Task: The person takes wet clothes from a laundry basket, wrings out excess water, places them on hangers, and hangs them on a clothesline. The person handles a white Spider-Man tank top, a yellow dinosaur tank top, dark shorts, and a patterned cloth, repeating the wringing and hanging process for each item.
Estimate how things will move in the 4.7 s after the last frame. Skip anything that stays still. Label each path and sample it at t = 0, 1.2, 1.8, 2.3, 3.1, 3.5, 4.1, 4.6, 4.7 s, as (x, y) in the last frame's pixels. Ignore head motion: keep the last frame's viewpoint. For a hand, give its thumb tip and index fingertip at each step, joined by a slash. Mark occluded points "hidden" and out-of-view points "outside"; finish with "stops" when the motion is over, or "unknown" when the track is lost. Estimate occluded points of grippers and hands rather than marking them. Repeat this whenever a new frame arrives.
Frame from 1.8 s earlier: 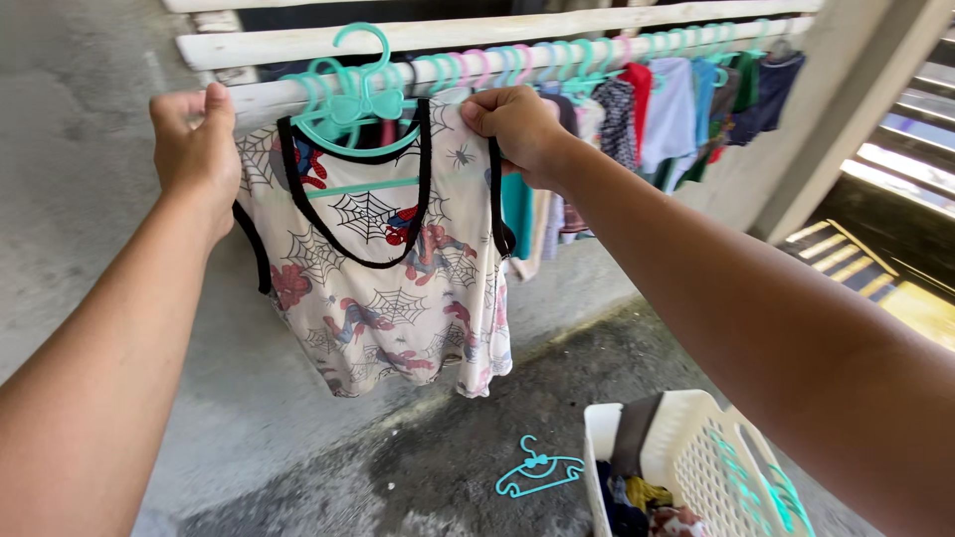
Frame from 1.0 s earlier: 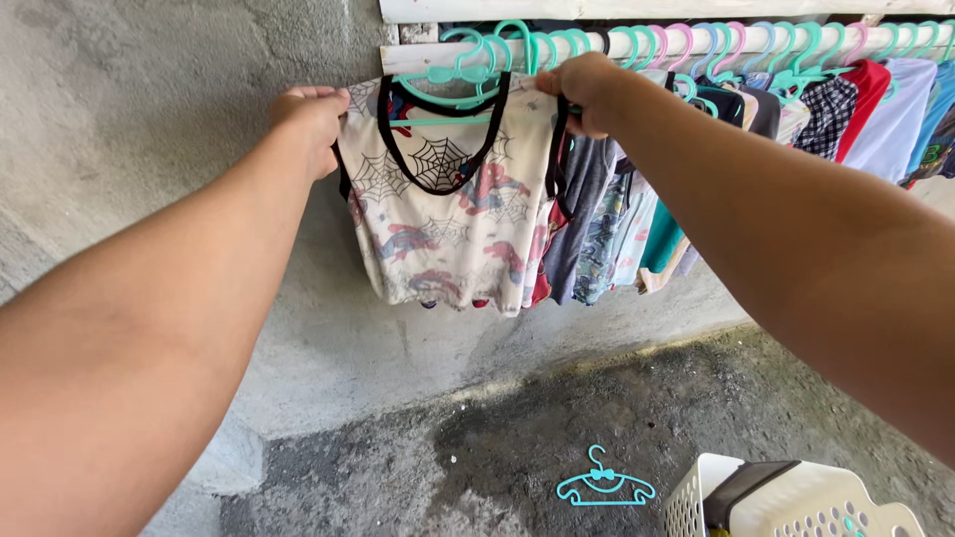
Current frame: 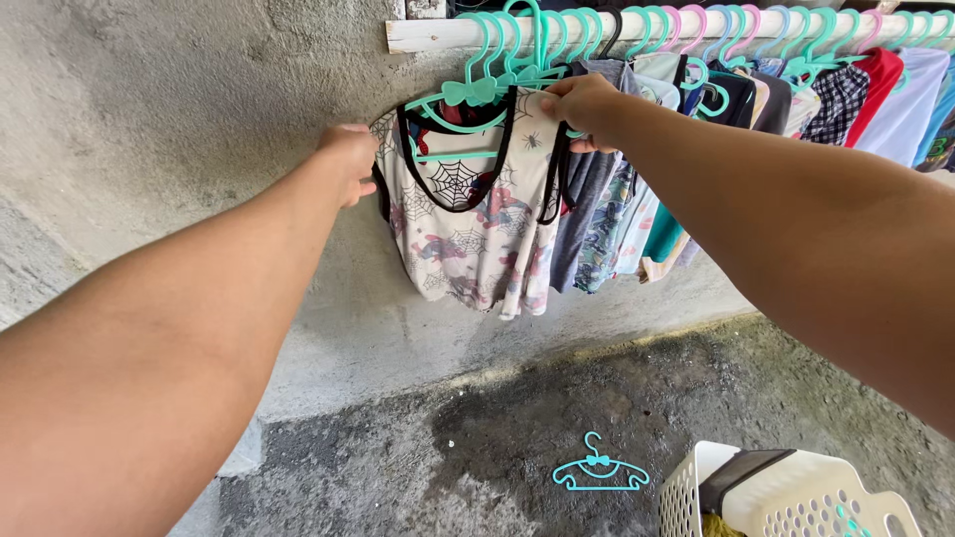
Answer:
white Spider-Man tank top: (475, 216) (449, 293) stops
yellow dinosaur tank top: (719, 528) (719, 528) (719, 528) outside outside outside outside outside outside
left hand: (375, 146)/(372, 130) (815, 506)/(816, 501) outside outside/(680, 517) outside outside/(804, 500) outside outside outside
right hand: (542, 102)/(541, 96) outside outside outside outside outside outside/(875, 513) outside outside

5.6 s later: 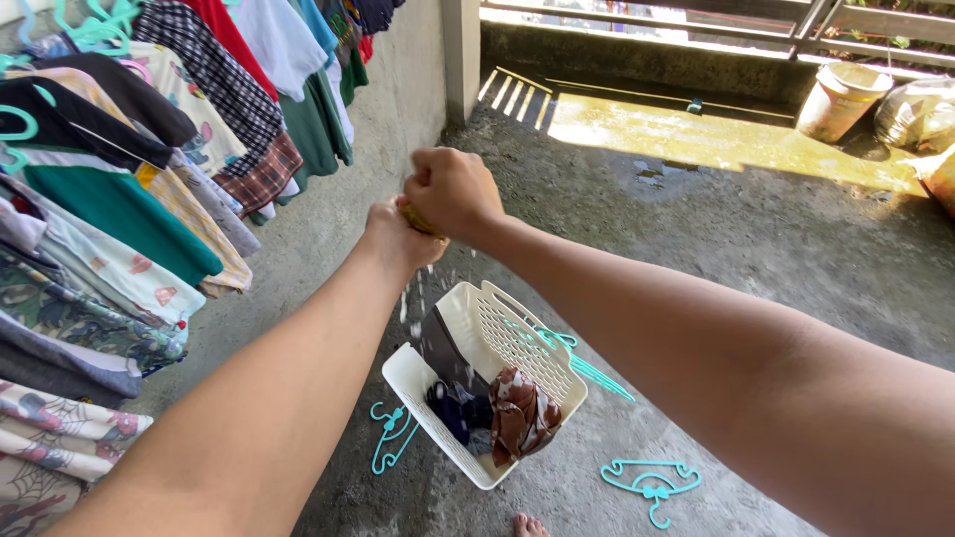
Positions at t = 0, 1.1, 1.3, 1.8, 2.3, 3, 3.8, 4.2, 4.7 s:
yellow dinosaur tank top: (419, 218) (421, 193) (416, 192) (402, 228) (450, 178) (423, 127) (438, 79) (396, 128) (430, 134)
left hand: (403, 180)/(434, 185) (358, 200)/(350, 188) (341, 208)/(327, 200) (417, 162)/(412, 116) (416, 161)/(373, 148) (368, 70)/(396, 86) (404, 102)/(413, 95) (431, 110)/(449, 99) (406, 100)/(429, 121)
right hand: (410, 184)/(427, 184) (518, 124)/(521, 124) (535, 126)/(536, 132) (440, 192)/(424, 145) (468, 130)/(470, 126) (397, 164)/(396, 121) (425, 75)/(424, 79) (413, 123)/(424, 126) (418, 75)/(445, 91)

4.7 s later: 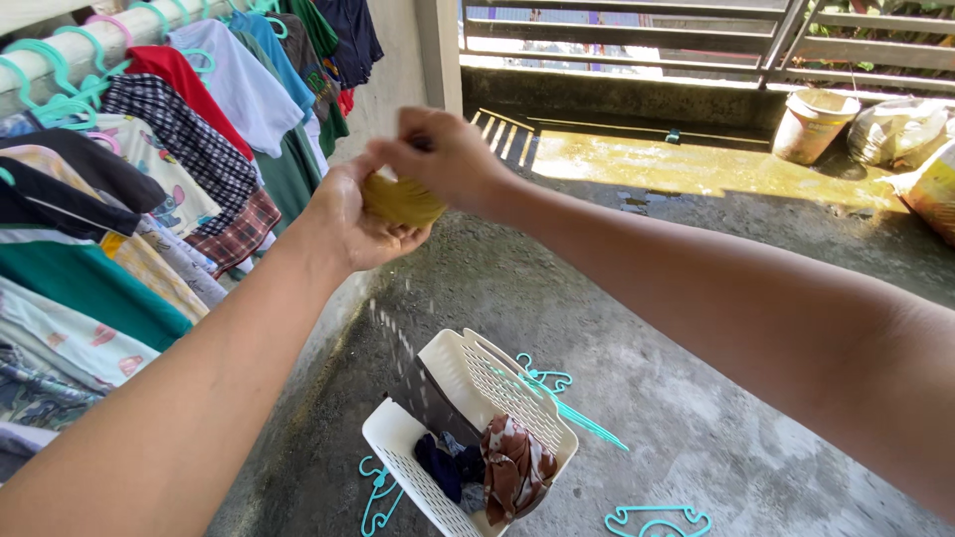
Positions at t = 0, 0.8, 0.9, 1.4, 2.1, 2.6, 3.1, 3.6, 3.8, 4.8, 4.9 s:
yellow dinosaur tank top: (400, 200) (255, 200) (269, 213) (232, 246) (340, 277) (230, 372) (285, 273) (308, 334) (313, 294) (342, 266) (331, 261)
left hand: (373, 168)/(399, 185) (110, 195)/(85, 162) (146, 213)/(139, 199) outside/(6, 157) (242, 233)/(228, 223) (213, 211)/(237, 195) (239, 275)/(215, 270) (255, 182)/(290, 188) (240, 143)/(290, 151) (287, 219)/(236, 271) (277, 206)/(204, 278)
right hand: (377, 152)/(407, 165) (352, 76)/(369, 118) (343, 72)/(355, 110) (403, 157)/(419, 179) (252, 170)/(231, 183) (281, 303)/(272, 216) (264, 117)/(254, 142) (289, 298)/(271, 323) (267, 358)/(262, 364) (333, 200)/(323, 169) (329, 225)/(306, 157)

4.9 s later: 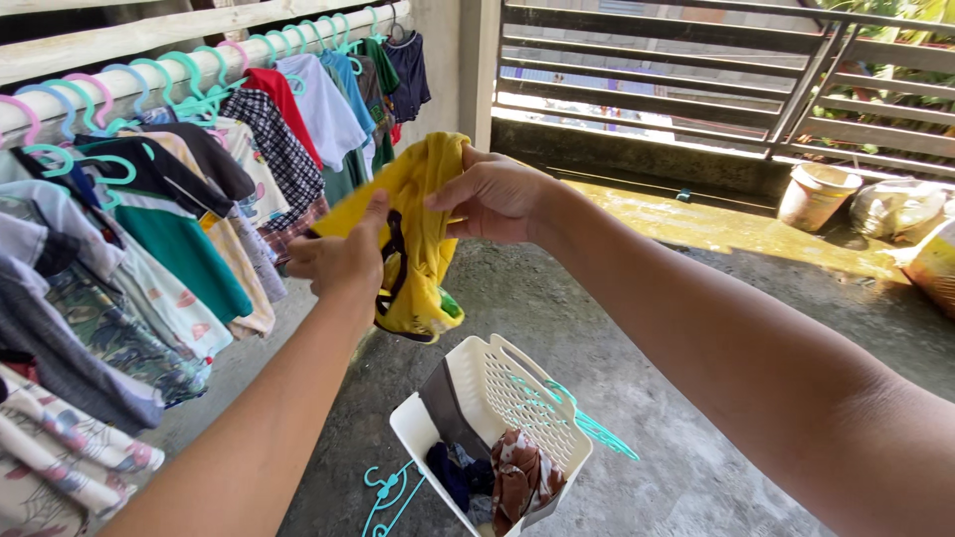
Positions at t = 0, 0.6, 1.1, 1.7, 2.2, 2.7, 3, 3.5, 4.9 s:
yellow dinosaur tank top: (413, 236) (478, 215) (463, 247) (450, 257) (416, 260) (413, 166) (389, 169) (281, 146) (376, 189)
left hand: (384, 188)/(306, 243) (461, 228)/(451, 259) (382, 213)/(403, 218) (426, 303)/(386, 215) (431, 216)/(398, 197) (373, 145)/(425, 160) (362, 85)/(355, 53) (257, 139)/(284, 129) (290, 103)/(288, 103)
right hand: (426, 202)/(411, 155) (459, 174)/(464, 143) (506, 175)/(514, 193) (501, 126)/(492, 133) (504, 172)/(525, 155) (424, 203)/(421, 149) (447, 102)/(396, 164) (244, 107)/(285, 122) (351, 117)/(357, 149)

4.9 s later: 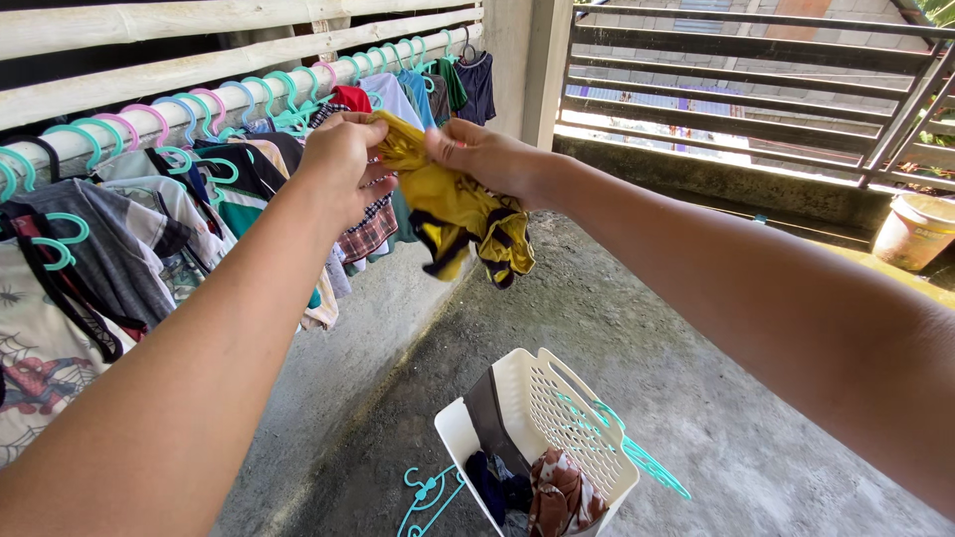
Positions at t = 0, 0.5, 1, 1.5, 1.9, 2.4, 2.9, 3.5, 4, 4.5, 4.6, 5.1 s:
yellow dinosaur tank top: (448, 201) (448, 216) (424, 269) (430, 243) (417, 222) (498, 286) (391, 333) (431, 306) (428, 355) (438, 352) (442, 344) (458, 341)
left hand: (379, 122)/(376, 122) (392, 197)/(379, 185) (414, 135)/(451, 156) (417, 236)/(403, 179) (316, 185)/(348, 178) (466, 211)/(423, 153) (452, 130)/(465, 159) (361, 200)/(368, 219) (342, 287)/(329, 264) (377, 271)/(367, 267) (378, 267)/(380, 262) (386, 280)/(402, 259)
right hand: (432, 136)/(434, 164) (494, 86)/(468, 104) (449, 257)/(445, 264) (455, 180)/(451, 190) (515, 119)/(521, 148) (474, 193)/(453, 169) (454, 235)/(453, 275) (476, 203)/(472, 218) (477, 234)/(484, 219) (517, 252)/(515, 285) (505, 260)/(514, 283) (539, 244)/(536, 242)

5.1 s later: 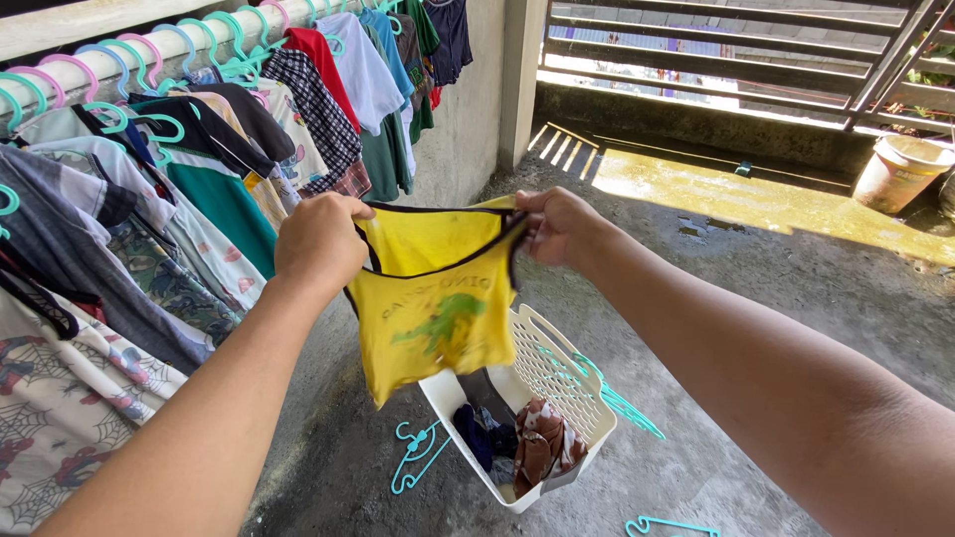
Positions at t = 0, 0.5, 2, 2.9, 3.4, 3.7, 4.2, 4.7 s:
yellow dinosaur tank top: (436, 298) (484, 311) (510, 326) (472, 310) (458, 228) (482, 260) (455, 288) (498, 214)
teal plastic hanger with bow: hidden hidden (606, 309) (497, 214) (499, 163) (481, 186) (469, 207) (504, 132)
left hand: (355, 237)/(371, 213) (448, 242)/(454, 213) (484, 289)/(491, 264) (429, 229)/(443, 174) (437, 296)/(457, 279) (520, 309)/(537, 294) (471, 201)/(467, 206) (427, 121)/(423, 153)
right hand: (518, 195)/(515, 192) (556, 258)/(549, 255) (604, 255)/(614, 263) (526, 93)/(524, 114) (551, 40)/(553, 55) (507, 73)/(511, 87) (457, 100)/(466, 120) unknown

